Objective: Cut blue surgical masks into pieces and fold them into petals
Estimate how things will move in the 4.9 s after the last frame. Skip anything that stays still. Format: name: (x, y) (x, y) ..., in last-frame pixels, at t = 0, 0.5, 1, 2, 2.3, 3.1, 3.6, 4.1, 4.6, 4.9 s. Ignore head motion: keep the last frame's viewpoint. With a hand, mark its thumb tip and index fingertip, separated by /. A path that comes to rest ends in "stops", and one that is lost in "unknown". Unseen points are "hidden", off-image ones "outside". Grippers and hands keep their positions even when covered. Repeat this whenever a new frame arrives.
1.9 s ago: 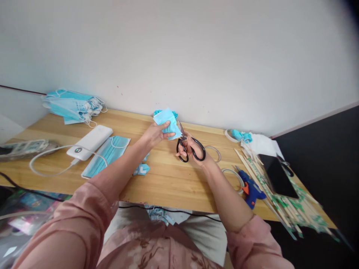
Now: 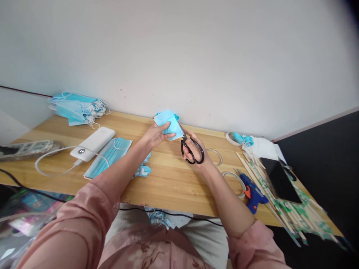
left hand: (171, 123)/(171, 119) (173, 123)/(171, 120) (173, 123)/(172, 122) (176, 126)/(175, 125) (175, 126)/(175, 125) (175, 125)/(175, 124) (174, 123)/(173, 123) (177, 127)/(176, 126) stops

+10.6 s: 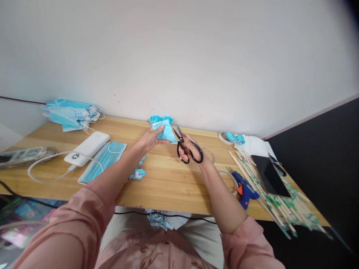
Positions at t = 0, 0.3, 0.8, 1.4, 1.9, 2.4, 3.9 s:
left hand: (165, 125)/(167, 126) (164, 124)/(165, 125) (164, 124)/(166, 125) (162, 122)/(167, 125) (162, 122)/(167, 127) (165, 123)/(170, 129) (172, 131)/(174, 132)

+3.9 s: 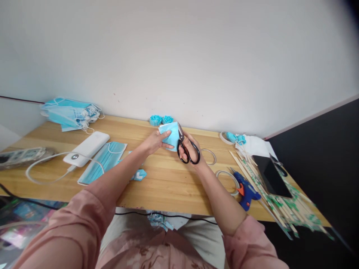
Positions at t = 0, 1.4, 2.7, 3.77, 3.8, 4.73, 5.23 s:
black-handled scissors: (185, 144) (184, 144) (193, 141) stops
large blue and white mask piece: (170, 134) (169, 135) (169, 133) (168, 132) (168, 131) (183, 135) (179, 138)
right hand: (185, 138)/(178, 131) (188, 137)/(176, 131) (202, 132)/(185, 127) (191, 134)/(187, 129) (190, 134)/(187, 130) (182, 138)/(189, 130) (182, 137)/(187, 131)

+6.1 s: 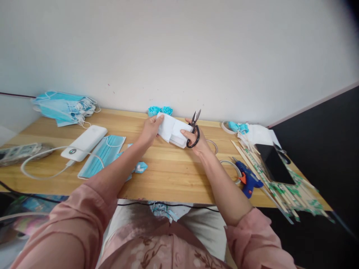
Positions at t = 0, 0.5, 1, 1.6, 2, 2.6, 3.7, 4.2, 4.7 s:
black-handled scissors: (194, 130) (196, 128) (194, 126) (180, 138) (182, 137) (186, 133) (188, 131) (193, 132) (187, 134)
large blue and white mask piece: (175, 131) (177, 131) (175, 132) (163, 121) (169, 124) (172, 122) (177, 121) (177, 121) (174, 119)
small white mask piece: hidden hidden hidden hidden hidden hidden (164, 120) (139, 137) (139, 137)
left hand: (165, 113)/(163, 123) (165, 115)/(163, 122) (164, 115)/(161, 122) (153, 109)/(153, 116) (163, 117)/(164, 119) (166, 119)/(167, 119) (162, 112)/(161, 114) (151, 124)/(149, 111) (171, 121)/(172, 123)
right hand: (182, 130)/(186, 120) (184, 129)/(187, 118) (189, 121)/(190, 120) (180, 127)/(170, 135) (181, 125)/(172, 133) (182, 125)/(180, 133) (186, 123)/(182, 127) (195, 120)/(182, 123) (193, 124)/(173, 128)

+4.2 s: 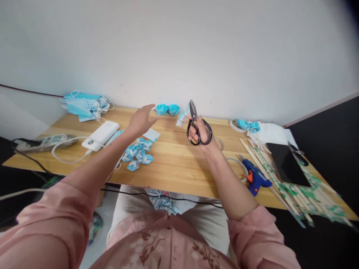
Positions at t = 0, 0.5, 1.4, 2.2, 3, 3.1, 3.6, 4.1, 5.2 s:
black-handled scissors: (196, 126) (191, 128) (208, 145) stops
large blue and white mask piece: (183, 117) (180, 115) (175, 122) (182, 124) (187, 122) (186, 121) (182, 123) (177, 135) (178, 133)
left hand: (158, 119)/(157, 108) (177, 117)/(178, 119) (173, 124)/(176, 122) (176, 124)/(176, 125) (178, 116)/(175, 119) (177, 115)/(174, 119) (172, 115)/(170, 118) (179, 124)/(178, 127) (180, 126)/(179, 129)
right hand: (199, 115)/(188, 118) (198, 118)/(179, 123) (210, 143)/(216, 143) (197, 111)/(199, 122) (205, 115)/(204, 125) (204, 115)/(202, 125) (196, 121)/(196, 123) (185, 133)/(193, 108) (182, 130)/(185, 135)

